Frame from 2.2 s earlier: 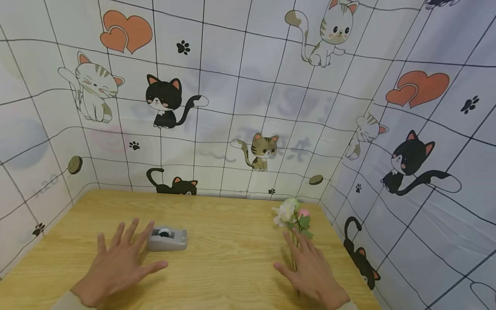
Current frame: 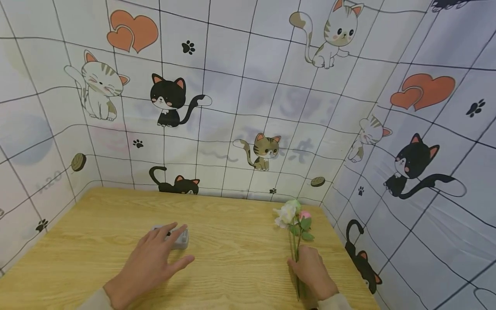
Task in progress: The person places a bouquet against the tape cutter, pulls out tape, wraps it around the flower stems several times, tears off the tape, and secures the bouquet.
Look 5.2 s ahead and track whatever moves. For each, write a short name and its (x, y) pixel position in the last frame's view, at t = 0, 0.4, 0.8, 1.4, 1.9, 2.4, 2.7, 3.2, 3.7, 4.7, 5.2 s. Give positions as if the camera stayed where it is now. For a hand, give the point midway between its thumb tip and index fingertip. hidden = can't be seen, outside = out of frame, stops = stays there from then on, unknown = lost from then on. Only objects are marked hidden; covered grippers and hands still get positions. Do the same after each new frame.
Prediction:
bouquet of white, pink and green flowers: (295, 235) (295, 235) (296, 235) (296, 235) (295, 234) (293, 235) (288, 233) (276, 226) (261, 224) (233, 222) (221, 223)
left hand: (193, 242) (197, 245) (198, 247) (203, 249) (205, 249) (206, 252) (208, 253) (213, 255) (217, 259) (218, 260) (208, 253)
right hand: (295, 262) (297, 263) (299, 260) (299, 261) (302, 261) (292, 261) (287, 258) (276, 252) (262, 251) (232, 251) (222, 255)

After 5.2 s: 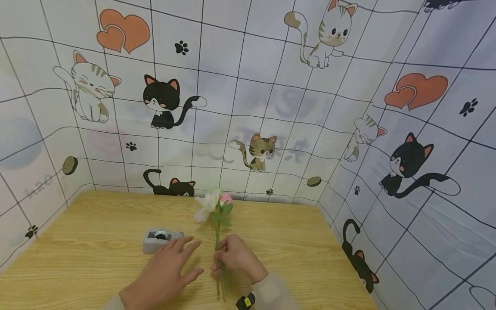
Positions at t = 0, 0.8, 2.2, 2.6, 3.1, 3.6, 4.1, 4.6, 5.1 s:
bouquet of white, pink and green flowers: (218, 226) (206, 229) (200, 223) stops
left hand: (205, 257) (179, 244) (159, 238) stops
right hand: (219, 258) (206, 260) (188, 237) (179, 237) (179, 236) (180, 237) (180, 237) (195, 232) (211, 235)

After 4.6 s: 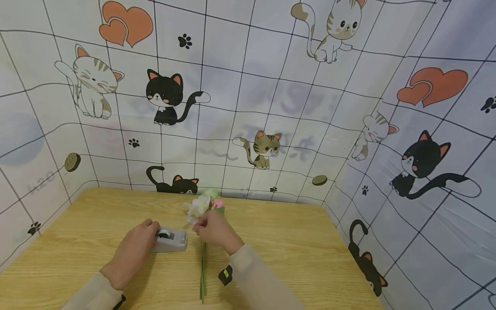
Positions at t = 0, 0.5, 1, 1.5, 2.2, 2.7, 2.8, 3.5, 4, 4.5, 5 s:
left hand: (160, 237) (162, 236) (161, 236) (162, 237) (161, 237) (161, 237) (161, 236) (161, 237) (183, 250) (208, 266) (214, 265)
right hand: (198, 231) (214, 235) (220, 237) (217, 243) (205, 244) (208, 251) (207, 248) (211, 244) (206, 243) (208, 241) (201, 239)

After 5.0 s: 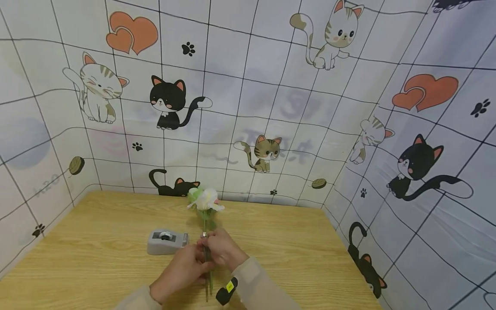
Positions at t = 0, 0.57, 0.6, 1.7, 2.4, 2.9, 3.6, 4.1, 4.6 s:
left hand: (216, 266) (213, 270) (213, 270) (210, 271) (207, 261) (206, 262) (202, 263) (203, 263) (199, 255)

